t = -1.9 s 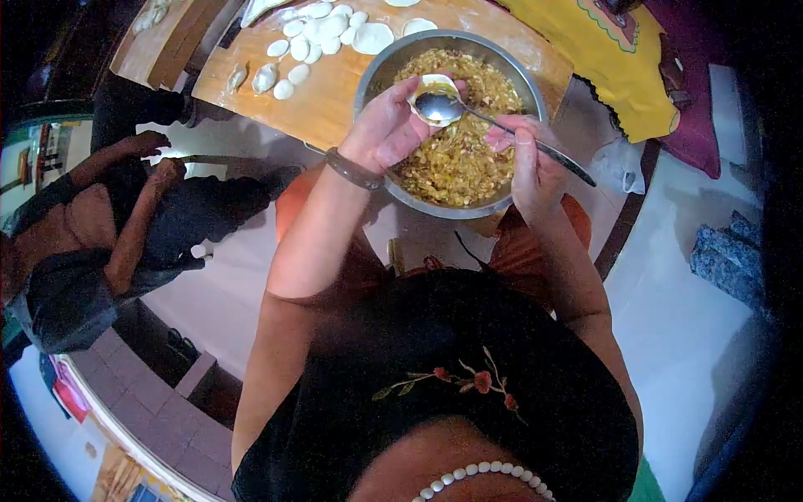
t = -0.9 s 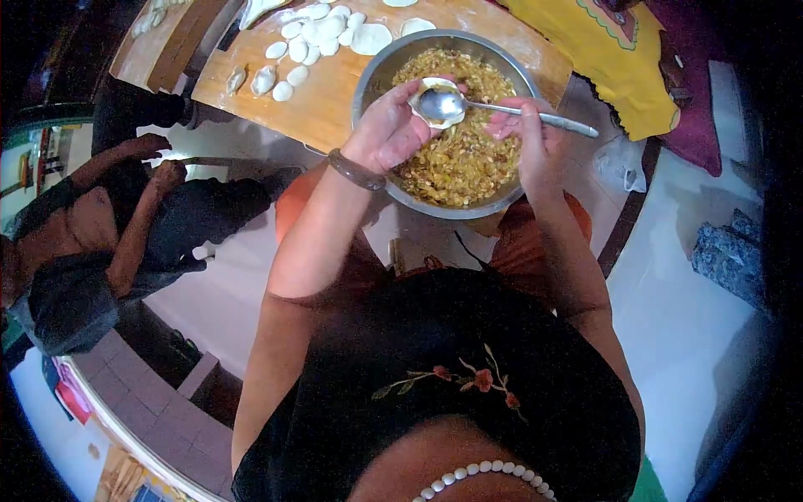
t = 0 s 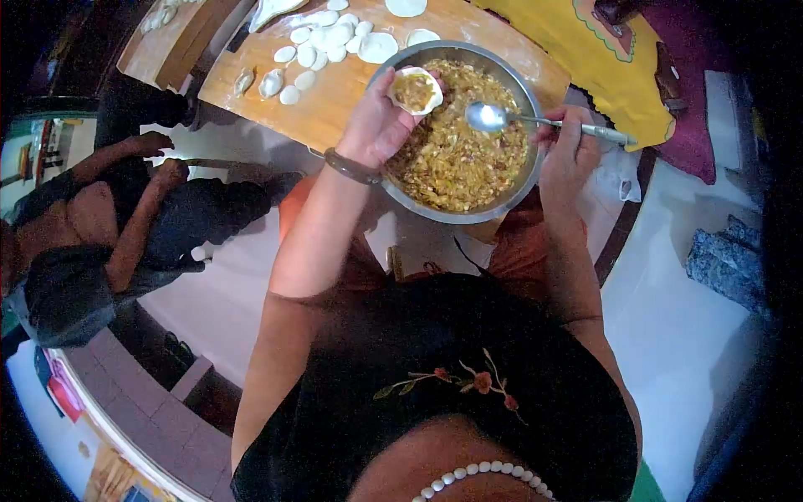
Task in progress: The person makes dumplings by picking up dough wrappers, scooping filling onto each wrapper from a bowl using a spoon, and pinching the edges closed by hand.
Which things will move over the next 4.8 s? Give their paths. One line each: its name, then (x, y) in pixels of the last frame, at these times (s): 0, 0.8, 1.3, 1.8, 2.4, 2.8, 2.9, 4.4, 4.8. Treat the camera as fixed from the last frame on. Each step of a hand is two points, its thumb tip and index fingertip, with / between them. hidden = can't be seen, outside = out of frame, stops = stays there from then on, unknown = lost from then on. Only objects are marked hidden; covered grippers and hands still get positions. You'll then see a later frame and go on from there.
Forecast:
long metal spoon: (547, 122) (473, 139) (481, 136) (493, 112) (489, 113) (507, 123) (501, 123) (505, 124) (509, 120)
white dough dumpling wrapper: (414, 90) (423, 96) (434, 95) (441, 106) (439, 111) (452, 111) (444, 108) (449, 97) (451, 95)
left hand: (392, 71)/(423, 67) (393, 72)/(437, 72) (436, 93)/(451, 85) (460, 109)/(469, 100) (456, 111)/(450, 80) (478, 135)/(468, 71) (473, 116)/(465, 82) (431, 80)/(455, 70) (427, 80)/(458, 75)
right hand: (569, 110)/(548, 114) (449, 123)/(446, 109) (454, 111)/(459, 102) (460, 103)/(465, 90) (460, 108)/(457, 101) (469, 104)/(470, 96) (464, 107)/(467, 97) (469, 103)/(471, 93) (479, 105)/(478, 86)

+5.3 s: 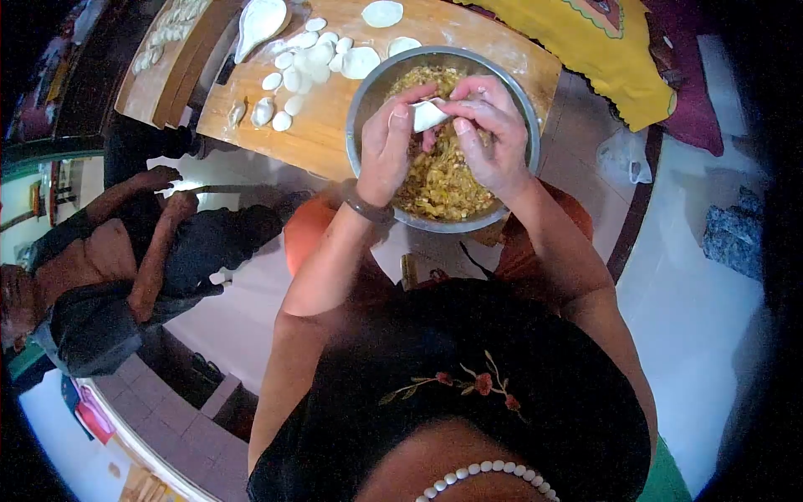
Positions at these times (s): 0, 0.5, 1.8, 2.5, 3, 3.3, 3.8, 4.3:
long metal spoon: (482, 136) (479, 127) (481, 131) (458, 99) (432, 97) (435, 101) (456, 109) (476, 116)
white dough dumpling wrapper: (428, 114) (426, 111) (428, 125) (435, 121) (443, 131) (448, 140) (443, 126) (428, 128)
left hand: (404, 102)/(431, 90) (402, 102)/(430, 87) (434, 116)/(447, 99) (408, 97)/(450, 101) (419, 109)/(455, 116) (434, 112)/(455, 135) (410, 92)/(465, 119) (390, 87)/(427, 78)
right hand: (457, 118)/(444, 104) (441, 118)/(441, 104) (445, 117)/(443, 109) (439, 101)/(447, 53) (445, 111)/(438, 46) (447, 117)/(432, 50) (477, 105)/(473, 46) (436, 116)/(438, 111)

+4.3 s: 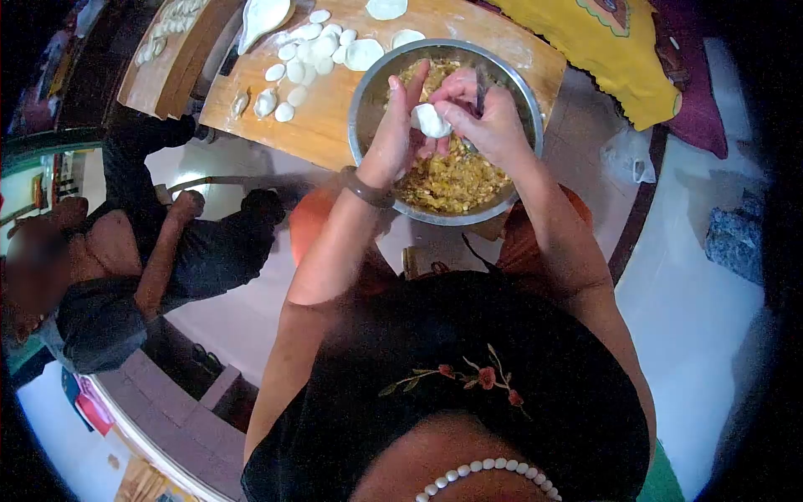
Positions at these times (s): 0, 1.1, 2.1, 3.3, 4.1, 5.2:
long metal spoon: (478, 108) (499, 116) (502, 118) (476, 110) (438, 88) (478, 159)
white dough dumpling wrapper: (430, 120) hidden (275, 42) stops
white dough dumpling wrapper: (363, 54) (363, 54) (363, 52) (294, 95) (328, 102) (336, 99)
left hand: (392, 77)/(430, 69) (305, 60)/(299, 49) (349, 55)/(343, 39) (286, 91)/(291, 74) (309, 93)/(321, 81) (323, 91)/(332, 85)
right hand: (437, 107)/(440, 102) (486, 85)/(465, 73) (495, 87)/(464, 87) (467, 109)/(462, 99) (432, 90)/(428, 80) (473, 157)/(466, 145)

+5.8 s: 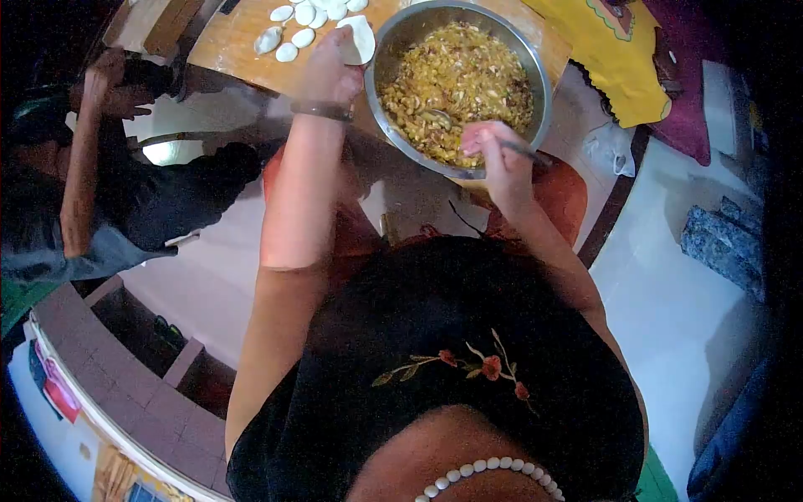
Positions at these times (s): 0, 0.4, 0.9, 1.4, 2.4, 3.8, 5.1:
long metal spoon: (484, 137) (492, 119) (510, 114) (486, 125) (529, 84) (477, 92) (510, 72)
white dough dumpling wrapper: (355, 40) (364, 38) (370, 36) (371, 35) (405, 40) (427, 45) (435, 55)
left hand: (343, 28)/(350, 24) (349, 26)/(354, 19) (354, 24)/(362, 18) (357, 23)/(364, 16) (384, 22)/(408, 25) (410, 26)/(437, 23) (420, 35)/(449, 40)
right hand: (482, 133)/(469, 131) (497, 110)/(481, 116) (514, 105)/(495, 108) (486, 117)/(470, 121) (537, 78)/(518, 77) (470, 99)/(464, 77) (508, 82)/(501, 71)

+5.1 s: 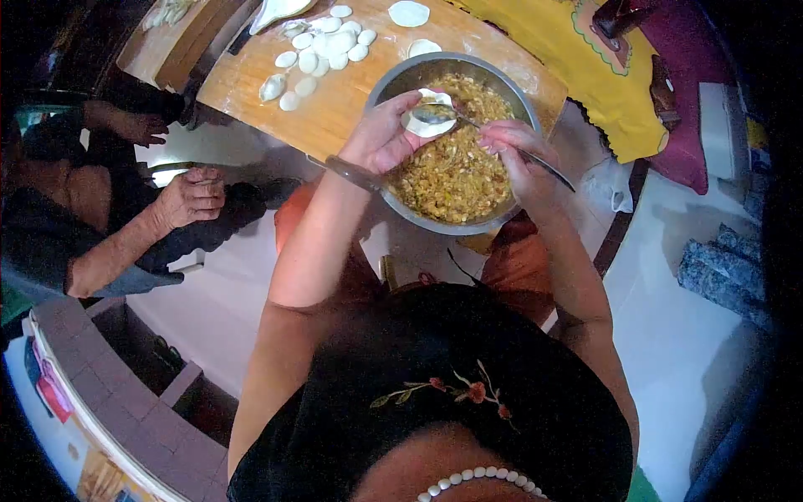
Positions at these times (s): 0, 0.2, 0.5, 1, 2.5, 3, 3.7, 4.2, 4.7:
long metal spoon: (497, 134) (500, 135) (507, 136) (494, 136) (468, 141) (481, 121) (480, 126) (489, 130) (512, 124)
white dough dumpling wrapper: (428, 113) (428, 111) (427, 110) (431, 115) (426, 98) (435, 106) (439, 114) (452, 121) (451, 110)
left hand: (413, 93)/(442, 97) (415, 91)/(442, 91) (411, 93)/(438, 88) (420, 98)/(441, 90) (402, 73)/(436, 74) (449, 109)/(458, 97) (458, 113)/(446, 83) (458, 113)/(471, 113) (438, 90)/(459, 94)
right hand: (494, 144)/(487, 134) (502, 138)/(493, 131) (517, 132)/(500, 126) (501, 130)/(485, 128) (449, 124)/(454, 111) (456, 106)/(464, 98) (462, 111)/(463, 103) (466, 111)/(465, 106) (486, 95)/(484, 88)

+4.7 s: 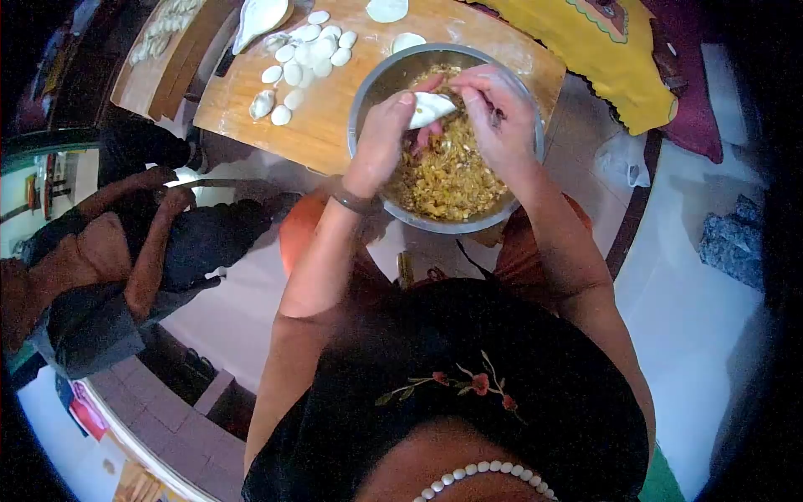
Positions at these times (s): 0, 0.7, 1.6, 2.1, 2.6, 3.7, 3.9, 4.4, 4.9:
long metal spoon: (494, 115) (460, 142) (489, 130) (482, 125) (489, 115) (450, 94) (462, 100) (490, 105) (487, 111)
white dough dumpling wrapper: (430, 108) (424, 103) (430, 106) (437, 111) (437, 112) (447, 143) (450, 144) (432, 106) (293, 88)
left hand: (411, 90)/(439, 89) (406, 87)/(430, 82) (414, 100)/(429, 72) (421, 103)/(434, 77) (412, 89)/(443, 90) (445, 116)/(465, 136) (449, 114)/(471, 134) (392, 74)/(450, 74) (301, 80)/(298, 69)
right hand: (462, 88)/(458, 81) (434, 122)/(438, 112) (448, 109)/(449, 97) (442, 112)/(442, 89) (448, 104)/(448, 71) (448, 117)/(424, 52) (455, 120)/(428, 51) (492, 84)/(489, 41) (484, 86)/(474, 48)

